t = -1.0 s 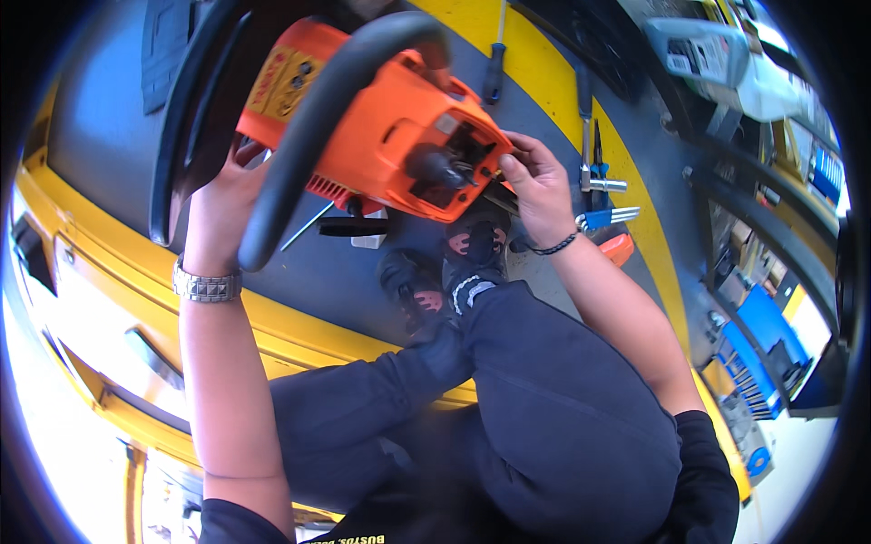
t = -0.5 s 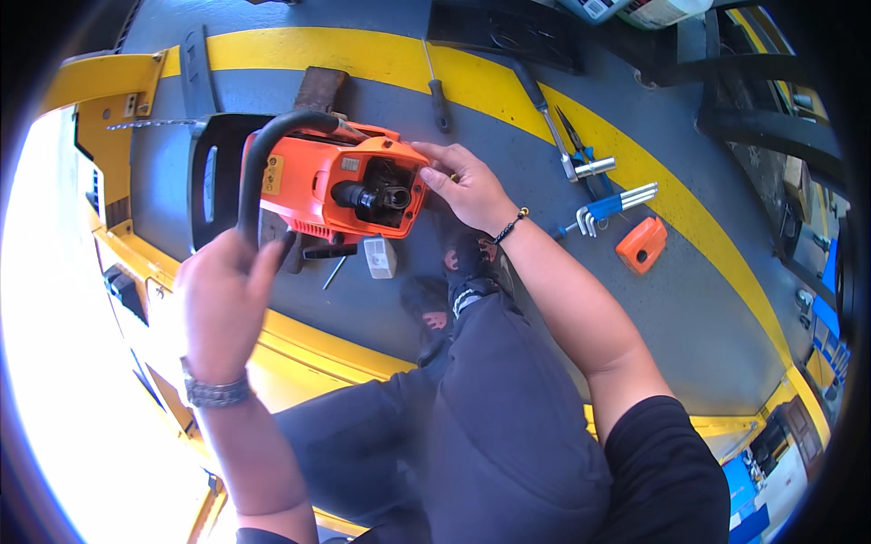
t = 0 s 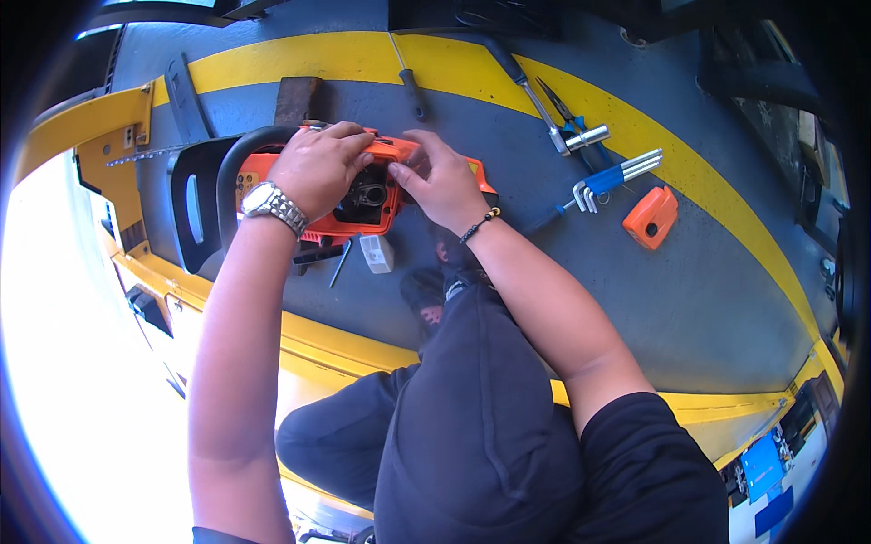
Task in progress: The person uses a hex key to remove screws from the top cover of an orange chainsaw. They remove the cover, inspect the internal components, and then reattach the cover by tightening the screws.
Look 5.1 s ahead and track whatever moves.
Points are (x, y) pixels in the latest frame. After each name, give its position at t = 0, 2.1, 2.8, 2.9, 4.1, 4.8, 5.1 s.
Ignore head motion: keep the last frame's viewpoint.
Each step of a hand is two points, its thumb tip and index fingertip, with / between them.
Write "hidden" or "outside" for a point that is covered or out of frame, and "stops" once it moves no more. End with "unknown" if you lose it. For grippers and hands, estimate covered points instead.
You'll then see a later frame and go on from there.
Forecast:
orange chainsaw: (316, 188) (308, 187) (304, 184) (301, 181) (290, 207) (305, 192) (298, 193)
silver L-shaped hex key: (340, 262) hidden hidden hidden (427, 256) (364, 250) (390, 215)
left hand: (367, 150)/(368, 136) (313, 221)/(274, 191) (348, 218)/(298, 177) (354, 237)/(318, 207) (424, 281)/(400, 259) (409, 221)/(329, 193) (399, 229)/(319, 205)
right hand: (394, 170)/(406, 142) (380, 228)/(372, 133) (393, 226)/(392, 126) (394, 229)/(400, 128) (419, 262)/(408, 251) (376, 260)/(375, 250) (375, 233)/(391, 232)

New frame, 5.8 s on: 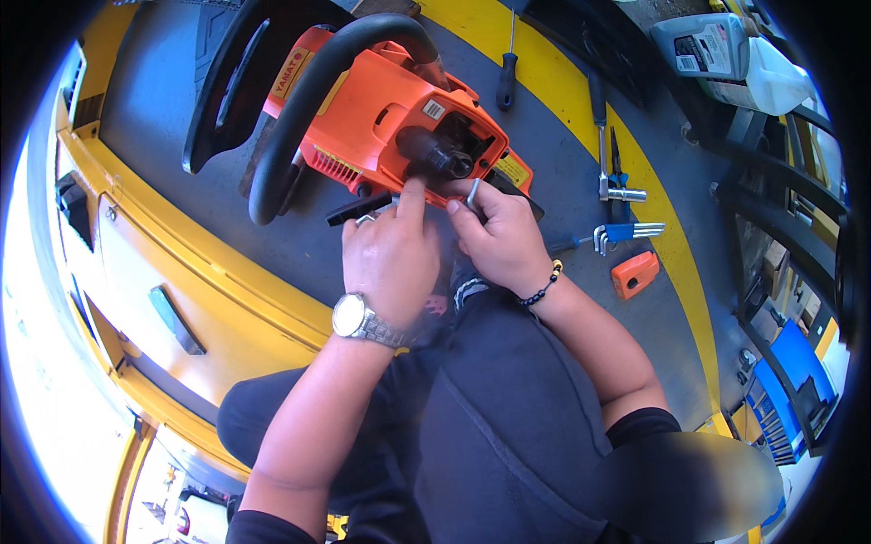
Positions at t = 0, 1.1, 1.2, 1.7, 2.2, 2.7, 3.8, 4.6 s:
orange chainsaw: (367, 112) (367, 125) (368, 123) (368, 122) (373, 131) (376, 129) (371, 141) (397, 125)
silver L-shaped hex key: (472, 194) (480, 251) (479, 244) (447, 235) (467, 219) (459, 222) (451, 221) (442, 228)
left hand: (427, 232)/(412, 185) (458, 202)/(382, 146) (454, 199)/(384, 145) (443, 208)/(397, 137) (453, 207)/(406, 135) (449, 203)/(402, 128) (469, 245)/(424, 208) (474, 195)/(462, 189)
right hand: (459, 209)/(447, 199) (464, 254)/(445, 232) (462, 254)/(442, 231) (443, 256)/(435, 240) (486, 222)/(476, 217) (474, 265)/(468, 240) (457, 245)/(470, 236) (474, 225)/(450, 228)

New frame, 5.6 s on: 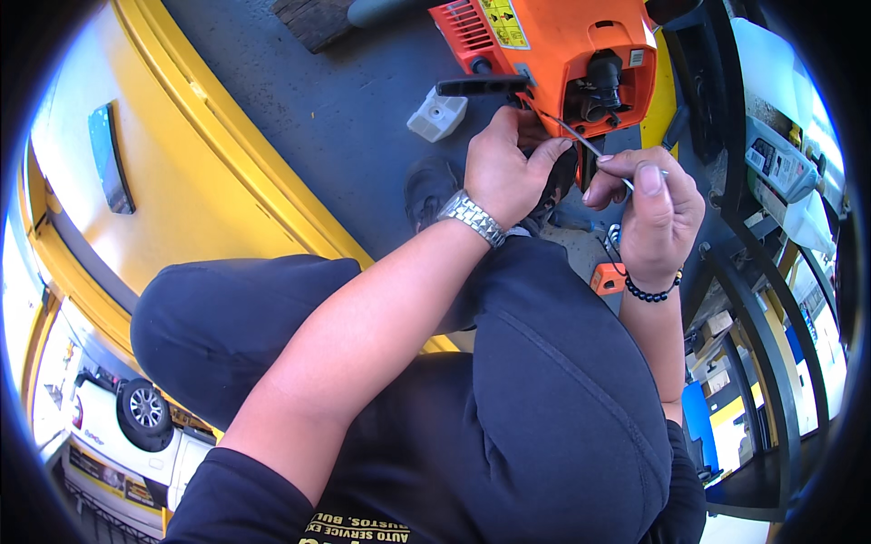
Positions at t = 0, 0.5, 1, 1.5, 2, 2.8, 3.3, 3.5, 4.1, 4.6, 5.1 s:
orange chainsaw: (565, 33) (564, 34) (564, 31) (557, 29) (554, 27) (551, 28) (549, 32) (553, 31) (535, 26) (539, 29) (546, 31)
silver L-shaped hex key: (603, 159) (578, 173) (591, 160) (570, 167) (566, 169) (548, 181) (593, 158) (592, 171) (591, 155) (574, 179) (582, 169)
left hand: (561, 142)/(535, 124) (568, 141)/(532, 125) (575, 145)/(533, 129) (584, 140)/(553, 129) (586, 137)/(559, 120) (599, 218)/(579, 219) (596, 207)/(582, 199) (594, 218)/(585, 201) (586, 210)/(572, 201) (582, 216)/(578, 201) (592, 206)/(579, 192)
right hand: (627, 181)/(601, 157) (613, 244)/(568, 179) (581, 200)/(583, 182) (574, 238)/(564, 169) (584, 229)/(542, 167) (556, 277)/(540, 222) (571, 206)/(603, 197) (628, 207)/(578, 199) (577, 202)/(605, 194) (557, 245)/(575, 202) (619, 221)/(556, 178)

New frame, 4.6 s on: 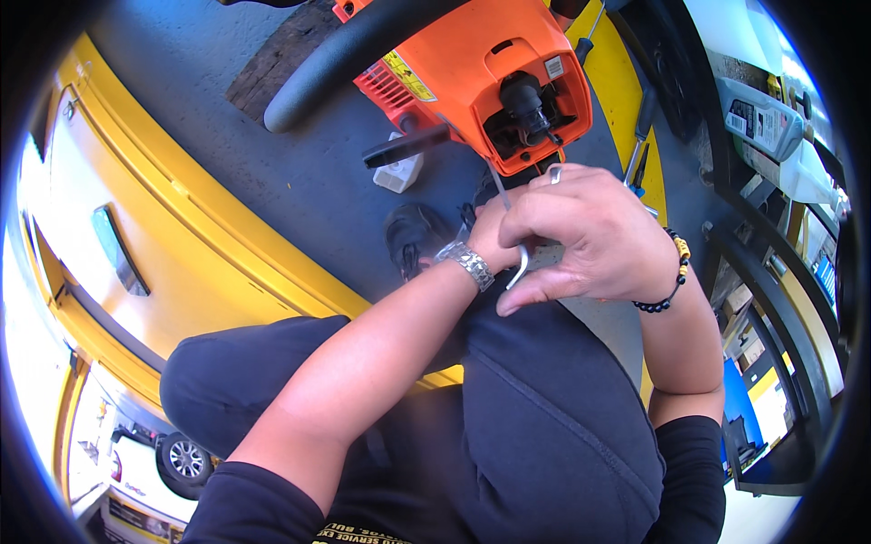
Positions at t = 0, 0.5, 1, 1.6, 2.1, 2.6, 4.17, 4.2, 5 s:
orange chainsaw: (463, 60) (472, 59) (460, 58) (449, 57) (435, 59) (423, 53) (432, 45) (431, 42) (447, 45)
silver L-shaped hex key: (510, 218) (507, 211) (525, 192) (478, 220) (480, 210) (477, 261) (580, 77) (589, 70) (596, 40)
left hand: (558, 233)/(553, 217) (566, 221)/(554, 208) (565, 210)/(551, 215) (553, 220)/(550, 205) (542, 227)/(538, 212) (541, 229)/(534, 217) (581, 103)/(603, 78) (589, 90)/(611, 69) (589, 65)/(594, 56)
right hand: (503, 288)/(517, 240) (551, 259)/(487, 225) (522, 229)/(537, 222) (503, 304)/(454, 251) (515, 289)/(491, 262) (495, 267)/(510, 238) (556, 148)/(558, 125) (550, 145)/(551, 122) (548, 137)/(547, 118)

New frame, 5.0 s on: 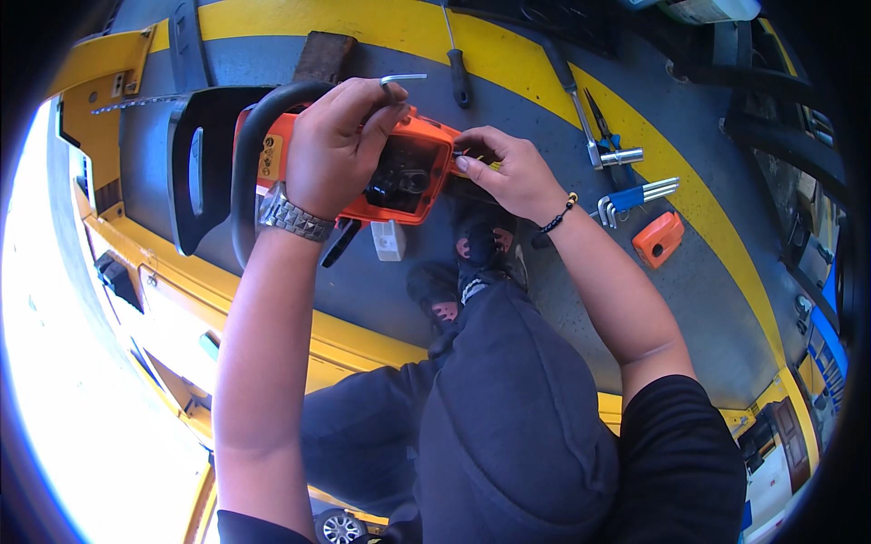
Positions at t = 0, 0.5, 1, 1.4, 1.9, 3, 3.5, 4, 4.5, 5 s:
silver L-shaped hex key: (388, 86) (400, 125) (397, 129) (401, 133) (387, 138) (373, 128) (371, 127) (364, 140) hidden hidden
left hand: (400, 108)/(400, 97) (409, 127)/(405, 116) (398, 131)/(405, 117) (396, 132)/(407, 115) (394, 128)/(407, 114) (405, 129)/(412, 115) (385, 142)/(395, 123) (385, 144)/(392, 122) (390, 134)/(393, 123) (387, 130)/(389, 114)
right hand: (465, 162)/(461, 145) (460, 165)/(458, 149) (459, 169)/(457, 151) (460, 168)/(459, 153) (461, 167)/(457, 149) (465, 155)/(456, 130) (404, 146)/(390, 126) (375, 153)/(370, 130) (354, 100)/(365, 88) (379, 141)/(393, 122)

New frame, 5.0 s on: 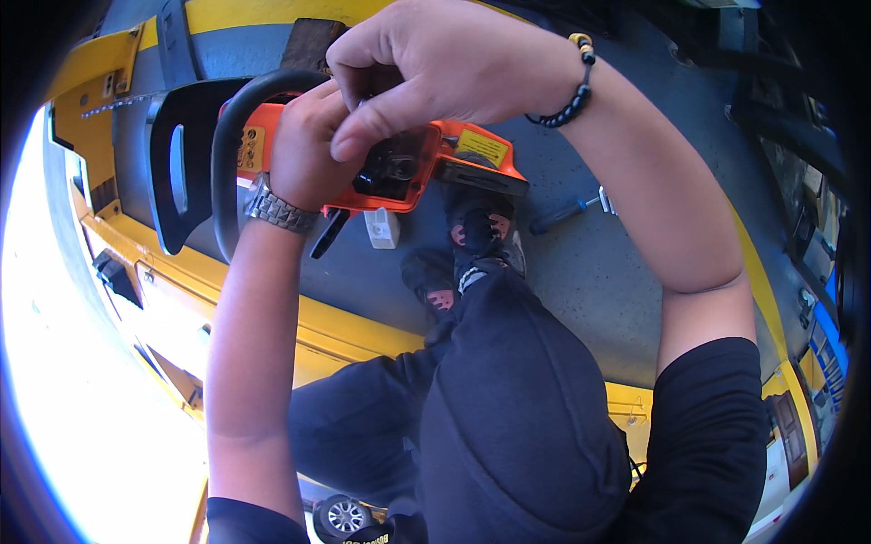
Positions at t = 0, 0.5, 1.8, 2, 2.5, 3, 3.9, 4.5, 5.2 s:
left hand: (373, 115)/(375, 100) (373, 104)/(370, 93) (380, 109)/(384, 97) (382, 119)/(387, 110) (373, 103)/(376, 85) (377, 103)/(382, 96) (381, 98)/(387, 90) (380, 113)/(380, 105) (376, 104)/(386, 91)
right hand: (355, 129)/(374, 107) (347, 92)/(326, 90) (354, 66)/(339, 85) (357, 136)/(351, 129) (345, 64)/(337, 83) (329, 57)/(334, 63) (371, 56)/(342, 76) (347, 128)/(379, 89) (397, 54)/(363, 65)

